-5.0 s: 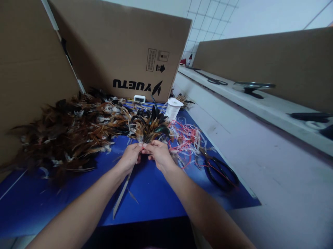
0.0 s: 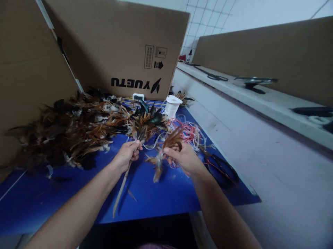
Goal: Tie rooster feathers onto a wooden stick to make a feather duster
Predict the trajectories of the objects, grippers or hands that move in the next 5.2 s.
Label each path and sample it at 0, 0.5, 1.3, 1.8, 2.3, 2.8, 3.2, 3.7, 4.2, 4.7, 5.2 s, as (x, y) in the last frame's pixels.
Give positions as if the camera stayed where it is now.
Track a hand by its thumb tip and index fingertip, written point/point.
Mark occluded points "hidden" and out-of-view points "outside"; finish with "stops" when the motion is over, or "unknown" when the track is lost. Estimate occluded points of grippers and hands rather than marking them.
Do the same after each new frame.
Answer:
bunch of brown feathers: (170, 144) (161, 146) (156, 138) (155, 138) (155, 139) (155, 136) hidden hidden hidden hidden hidden
tuft of golden brown feathers: hidden hidden (156, 172) (156, 172) (156, 172) (156, 172) (156, 172) (156, 172) (169, 173) (171, 159) (174, 157)
right hand: (163, 149)/(166, 148) (155, 149)/(155, 150) (148, 143)/(154, 144) (148, 143)/(151, 142) (147, 143)/(151, 142) (153, 138)/(157, 141) (166, 154)/(166, 145) (173, 166)/(165, 163) (177, 170)/(168, 173) (170, 169)/(173, 167) (165, 165)/(165, 165)

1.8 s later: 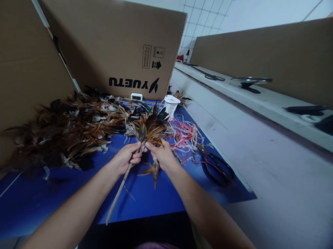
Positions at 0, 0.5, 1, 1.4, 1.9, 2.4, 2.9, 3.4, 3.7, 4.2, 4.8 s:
tuft of golden brown feathers: (153, 171) (153, 171) (153, 171) (153, 171) (153, 171) (167, 172) (169, 158) (172, 156) (174, 159) (176, 160) (156, 137)
left hand: (142, 144)/(145, 146) (142, 145)/(143, 147) (140, 144)/(139, 146) (136, 141)/(136, 144) (137, 142)/(137, 145) (137, 142)/(137, 145) (138, 142)/(138, 146) (139, 142)/(137, 146) (139, 142)/(138, 146) (141, 142)/(138, 147) (142, 140)/(140, 149)
right hand: (146, 143)/(149, 141) (145, 143)/(149, 141) (151, 138)/(155, 140) (164, 153)/(165, 145) (171, 165)/(163, 162) (175, 169)/(166, 172) (169, 168)/(171, 166) (163, 164)/(163, 164) (163, 164)/(163, 164) (163, 165)/(162, 165) (154, 146)/(155, 149)

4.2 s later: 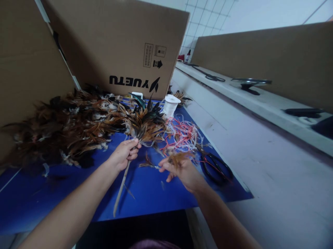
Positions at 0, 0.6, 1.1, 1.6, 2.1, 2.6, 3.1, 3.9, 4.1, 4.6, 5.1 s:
feather duster on wooden stick: (140, 135) (140, 134) (138, 134) (137, 135) (138, 135) (138, 135) (137, 133) (137, 133) (137, 133) (141, 131) (148, 128)
white binding string: (148, 146) (148, 146) (148, 146) (148, 146) (148, 146) (148, 146) (148, 146) (139, 141) (138, 140) (141, 139) (144, 136)
tuft of golden brown feathers: (177, 159) (156, 135) (143, 130) (132, 128) (130, 129) (131, 128) (128, 128) (131, 127) (132, 127) hidden hidden
left hand: (141, 141)/(138, 145) (142, 139)/(140, 148) (143, 139)/(140, 148) (143, 141)/(140, 149) (142, 142)/(139, 149) (141, 140)/(139, 149) (139, 139)/(138, 148) (140, 138)/(136, 147) (138, 139)/(136, 146) (140, 142)/(141, 145) (147, 139)/(147, 138)
right hand: (163, 164)/(161, 164) (155, 145)/(155, 148) (137, 133)/(136, 133) (135, 138)/(137, 137) (136, 139)/(136, 131) (135, 135)/(137, 126) (154, 153)/(150, 151) (139, 140)/(140, 148) (139, 139)/(139, 145) (143, 138)/(141, 144) (148, 134)/(147, 140)

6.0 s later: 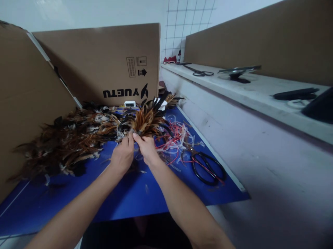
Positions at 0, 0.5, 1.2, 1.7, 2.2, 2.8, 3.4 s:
feather duster on wooden stick: (134, 131) (137, 127) (127, 137) (122, 140) (113, 137) (114, 138) (117, 141)
white binding string: (134, 136) (138, 133) (125, 144) (122, 148) (121, 146) (123, 165) (121, 167)
small dark brown feather tuft: (135, 169) (135, 169) (135, 169) (135, 169) (135, 169) (127, 144) (126, 136)
left hand: (129, 144)/(131, 133) (136, 134)/(135, 130) (128, 141)/(122, 147) (120, 142)/(119, 146) (112, 140)/(113, 143) (113, 140)/(115, 145) (116, 142)/(117, 146)
right hand: (134, 134)/(136, 143) (139, 130)/(139, 139) (127, 144)/(132, 152) (127, 146)/(127, 151) (137, 150)/(135, 147) (118, 150)/(121, 150) (117, 143)/(121, 144)

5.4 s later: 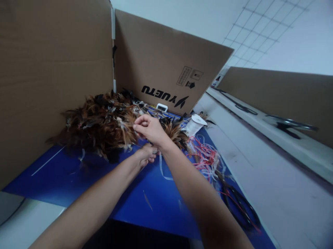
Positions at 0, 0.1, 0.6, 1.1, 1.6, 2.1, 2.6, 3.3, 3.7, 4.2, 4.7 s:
feather duster on wooden stick: (161, 142) (161, 144) (161, 145) (160, 146) (160, 144) (161, 143) (161, 144) (160, 143) (155, 136) (148, 130) (149, 131)
white binding string: (162, 172) (162, 173) (163, 173) (163, 172) (162, 172) (164, 172) (163, 173) (163, 172) (157, 149) (160, 148) (157, 147)
bunch of reddish brown feathers: (127, 128) (134, 127) (172, 130) (170, 136) (168, 135) (170, 135) (170, 136) (171, 136) hidden hidden hidden
left hand: (161, 144)/(162, 148) (161, 145)/(160, 149) (162, 146)/(160, 149) (162, 145)/(160, 150) (163, 145)/(158, 150) (161, 144)/(161, 151) (160, 147)/(160, 153) (163, 146)/(161, 152) (155, 138)/(154, 144) (149, 133)/(149, 137) (151, 134)/(150, 138)
right hand: (133, 127)/(136, 124) (139, 130)/(142, 123) (167, 133)/(165, 132) (162, 146)/(163, 146) (161, 145)/(166, 143) (161, 143)/(166, 142) (161, 143)/(167, 143) (161, 144)/(166, 144) (158, 157)/(157, 157) (141, 152)/(137, 151) (157, 163)/(153, 161)

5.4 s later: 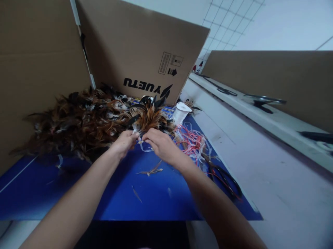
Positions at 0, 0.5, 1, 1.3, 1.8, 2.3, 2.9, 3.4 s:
feather duster on wooden stick: (139, 131) (141, 134) (142, 134) (143, 134) (142, 135) (142, 134) (143, 134) (145, 135)
left hand: (142, 134)/(139, 138) (146, 136)/(142, 141) (147, 139)/(142, 142) (147, 140)/(142, 142) (147, 141)/(141, 141) (144, 139)/(142, 139) stops
right hand: (147, 140)/(142, 142) (143, 134)/(141, 136) (143, 136)/(142, 137) (142, 137)/(142, 138) (142, 135)/(142, 138) (143, 135)/(142, 137) (145, 147)/(147, 147) (147, 146)/(148, 146)

